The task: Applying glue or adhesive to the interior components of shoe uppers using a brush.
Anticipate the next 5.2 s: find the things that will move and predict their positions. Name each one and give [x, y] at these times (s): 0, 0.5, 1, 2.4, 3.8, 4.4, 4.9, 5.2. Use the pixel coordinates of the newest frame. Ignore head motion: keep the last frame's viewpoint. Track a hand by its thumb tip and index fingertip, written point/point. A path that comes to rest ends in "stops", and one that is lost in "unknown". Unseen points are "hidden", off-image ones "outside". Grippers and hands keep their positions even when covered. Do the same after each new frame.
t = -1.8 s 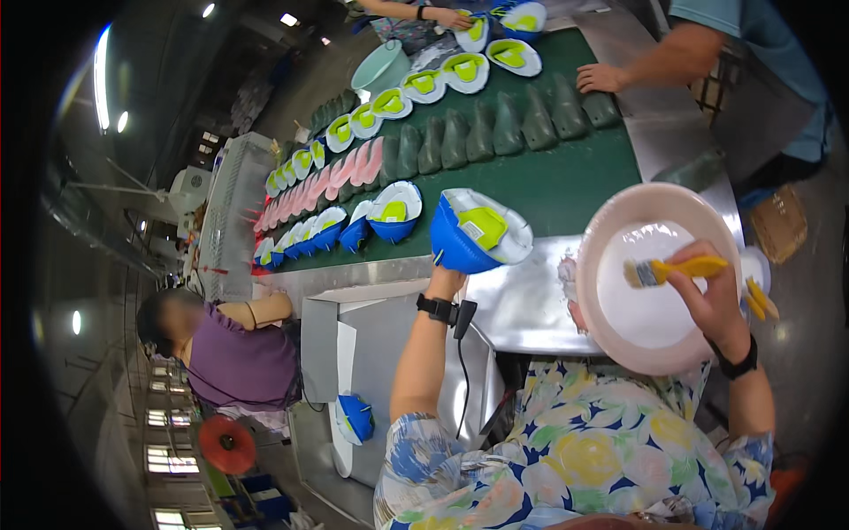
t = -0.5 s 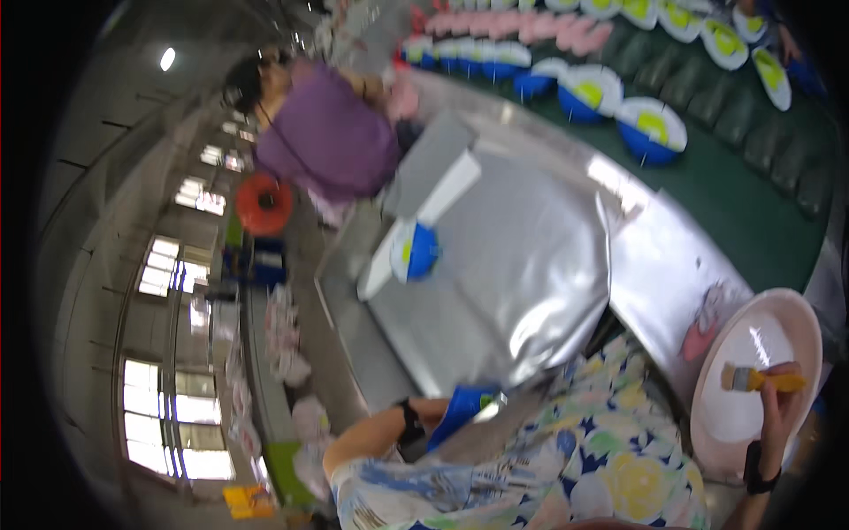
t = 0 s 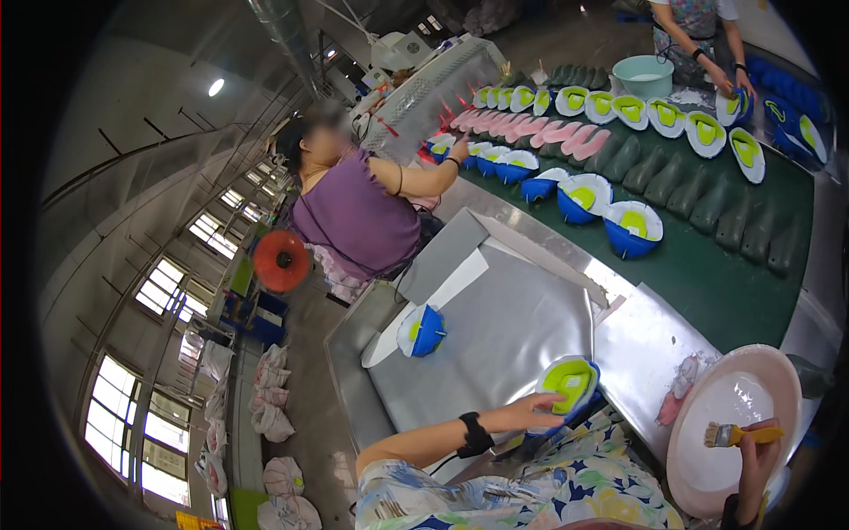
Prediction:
yellow-handled glue brush: [742, 435] [743, 443] [748, 442] [766, 419] [785, 421] [783, 400] [763, 435] [772, 435]
blue shoe upper with green tongue: [568, 391] [581, 394] [585, 320] [782, 405] [753, 443] [741, 390] [649, 236] [662, 235]
left hand: [557, 418]/[562, 399] [560, 430]/[569, 417] [572, 310]/[584, 297] [721, 351]/[732, 296] [720, 334]/[734, 345] [699, 312]/[714, 313] [629, 249]/[619, 222] [496, 272]/[469, 254]
right hand: [747, 438]/[753, 432] [748, 446]/[755, 440] [747, 436]/[752, 436] [771, 414]/[761, 416] [770, 428]/[778, 425] [777, 400]/[782, 404] [769, 435]/[770, 436] [781, 433]/[780, 435]

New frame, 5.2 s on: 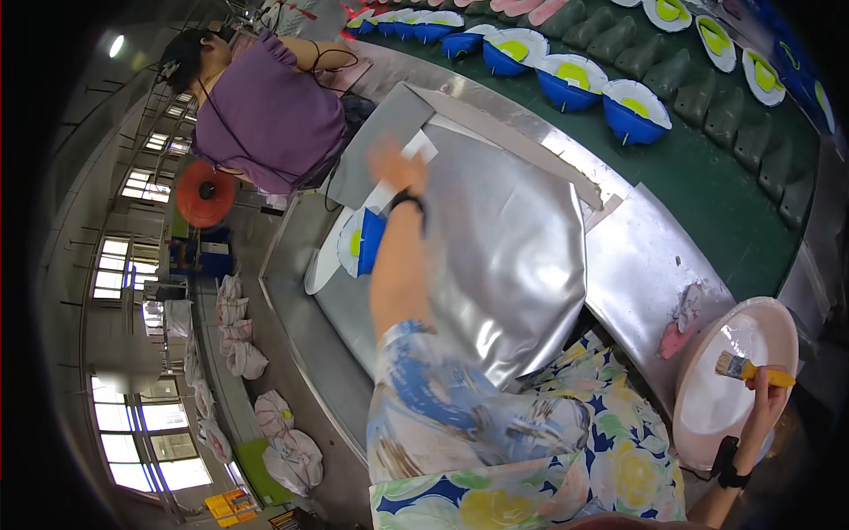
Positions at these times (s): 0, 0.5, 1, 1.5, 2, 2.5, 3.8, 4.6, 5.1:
yellow-handled glue brush: [753, 372] [735, 374] [713, 345] [784, 373] [771, 380] [767, 391] [765, 383] [772, 377] [752, 414]
blue shoe upper with green tongue: [362, 242] [508, 219] [582, 266] [688, 316] [742, 313] [744, 329] [716, 372] [725, 285] [640, 136]
left hand: [431, 152]/[398, 134] [455, 233]/[461, 215] [548, 260]/[574, 258] [682, 226]/[681, 222] [723, 249]/[722, 235] [728, 259]/[733, 236] [722, 291]/[729, 293] [700, 216]/[715, 217] [616, 138]/[611, 114]
right hand: [763, 374]/[761, 375] [739, 373]/[740, 372] [717, 347]/[719, 347] [777, 381]/[781, 379] [775, 379]/[773, 371] [761, 390]/[767, 379] [760, 383]/[765, 377] [770, 378]/[772, 374] [755, 417]/[755, 417]

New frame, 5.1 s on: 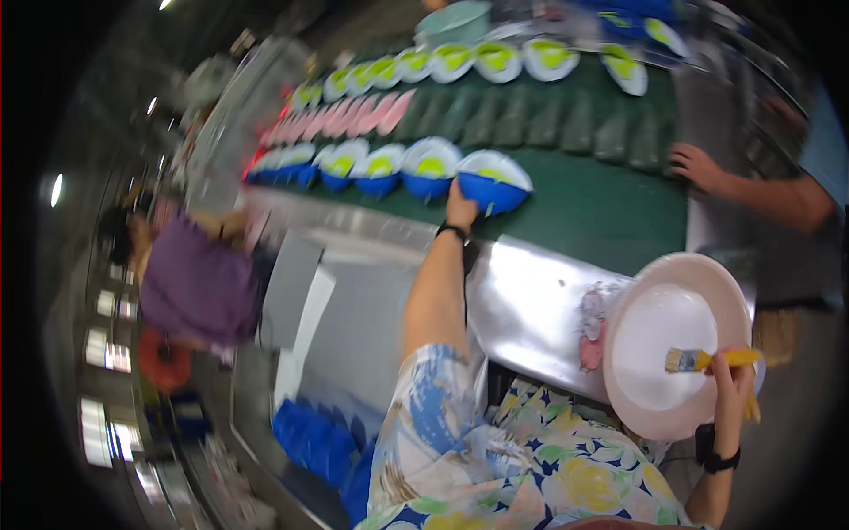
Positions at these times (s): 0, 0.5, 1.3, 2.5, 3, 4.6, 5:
yellow-handled glue brush: [711, 359] [694, 342] [694, 380] [740, 363] [756, 373] [748, 393] [748, 396]
blue shoe upper with green tongue: hidden [389, 408] [469, 301] [479, 304] stops
left hand: [478, 195]/[468, 174] [347, 370]/[317, 357] [457, 283]/[449, 267] [572, 390]/[579, 379] [573, 388]/[580, 378] [746, 413]/[756, 407] [748, 407]/[759, 401]
right hand: [716, 359]/[717, 359] [707, 334]/[706, 336] [697, 379]/[701, 376] [760, 361]/[749, 355] [772, 376]/[766, 370] [761, 385]/[754, 373] [757, 388]/[747, 372]

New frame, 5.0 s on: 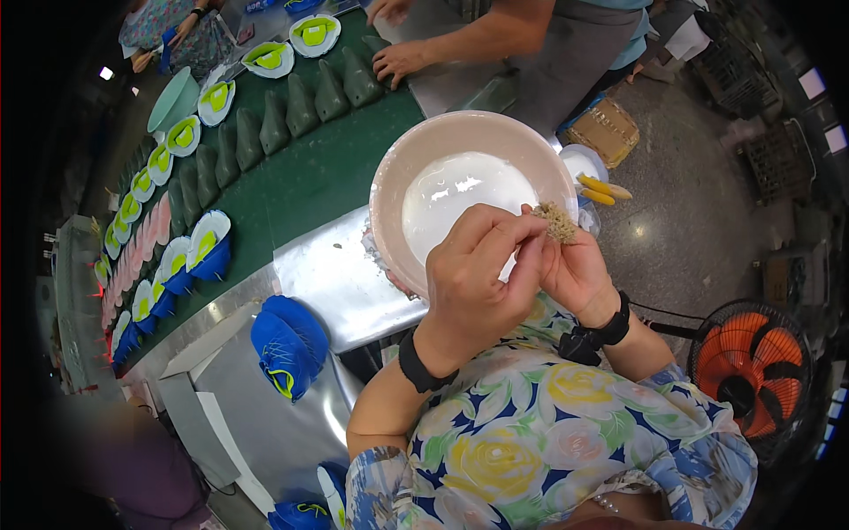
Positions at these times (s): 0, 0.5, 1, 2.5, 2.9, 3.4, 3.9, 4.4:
yellow-handled glue brush: [554, 223] [555, 221] [559, 217] [594, 179] [575, 188] [583, 189] [591, 188] [594, 179]
left hand: [532, 244]/[537, 227] [537, 243]/[541, 229] [540, 236]/[545, 224] [429, 203]/[432, 190] [544, 202]/[550, 187] [493, 188]/[494, 176] [529, 205]/[540, 192] [399, 210]/[399, 209]
right hand: [559, 205]/[527, 203] [567, 202]/[535, 196] [579, 196]/[553, 191] [585, 188]/[564, 183] [578, 188]/[554, 185] [598, 175]/[579, 173] [621, 165]/[596, 153] [608, 180]/[600, 164]

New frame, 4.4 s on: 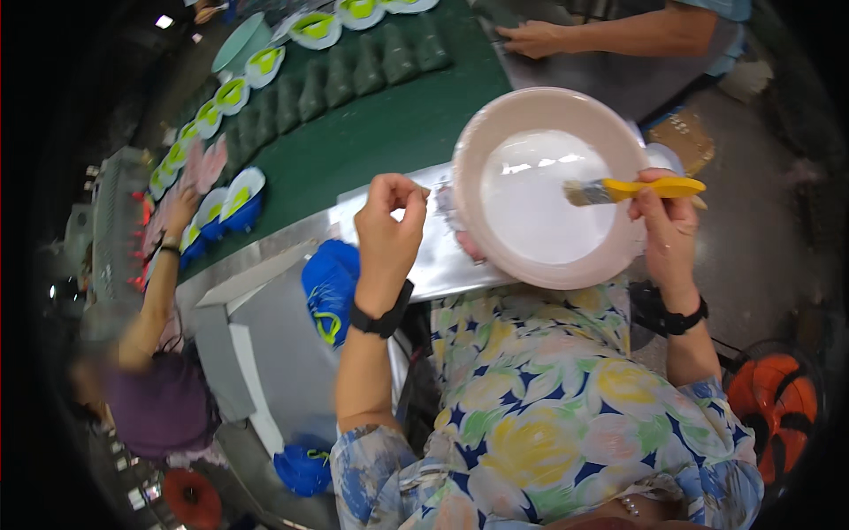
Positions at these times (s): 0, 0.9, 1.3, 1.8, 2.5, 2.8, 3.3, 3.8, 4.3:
yellow-handled glue brush: [633, 189] [623, 194] [633, 199] [566, 179] [525, 214] [586, 155] [603, 132] [600, 156] [599, 161]
blue shoe upper with green tongue: [332, 291] [332, 291] [332, 291] [347, 295] [343, 223] [410, 196] [515, 139] [523, 125] [515, 233]
left hand: [419, 189]/[419, 187] [439, 217]/[431, 209] [339, 271]/[350, 238] [326, 330]/[326, 299] [283, 243]/[296, 209] [336, 186]/[358, 170] [442, 140]/[436, 110] [454, 131]/[442, 94] [485, 186]/[508, 184]
right hand: [647, 194]/[643, 174] [623, 203]/[622, 198] [649, 193]/[646, 196] [567, 180]/[569, 170] [537, 229]/[530, 220] [582, 164]/[581, 152] [597, 134]/[609, 129] [605, 147]/[599, 146] [594, 185]/[601, 166]

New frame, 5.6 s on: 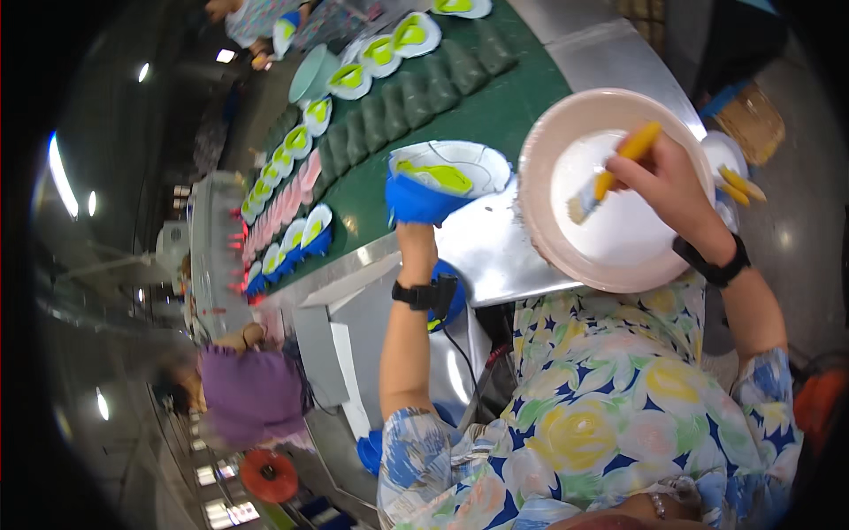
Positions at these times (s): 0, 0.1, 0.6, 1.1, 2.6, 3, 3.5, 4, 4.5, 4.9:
yellow-handled glue brush: [612, 174] [623, 185] [593, 194] [634, 179] [636, 180] [629, 171] [636, 184] [622, 174] [653, 186] [646, 194]
blue shoe upper with green tongue: [444, 182] [435, 188] [441, 213] stops
blue shoe upper with green tongue: [446, 294] [446, 294] [423, 295] [386, 279] hidden hidden [584, 223] [545, 204] [341, 232] [315, 251]
left hand: [420, 196]/[421, 185] [422, 200]/[422, 187] [421, 306]/[434, 286] [376, 273]/[377, 251] unknown
right hand: [612, 162]/[619, 156] [621, 174]/[626, 167] [588, 203]/[593, 191] [636, 191]/[636, 181] [629, 197]/[633, 175] [628, 176]/[632, 161] [630, 200]/[636, 181] [619, 169]/[631, 163] [656, 163]/[660, 159] [653, 173]/[657, 170]

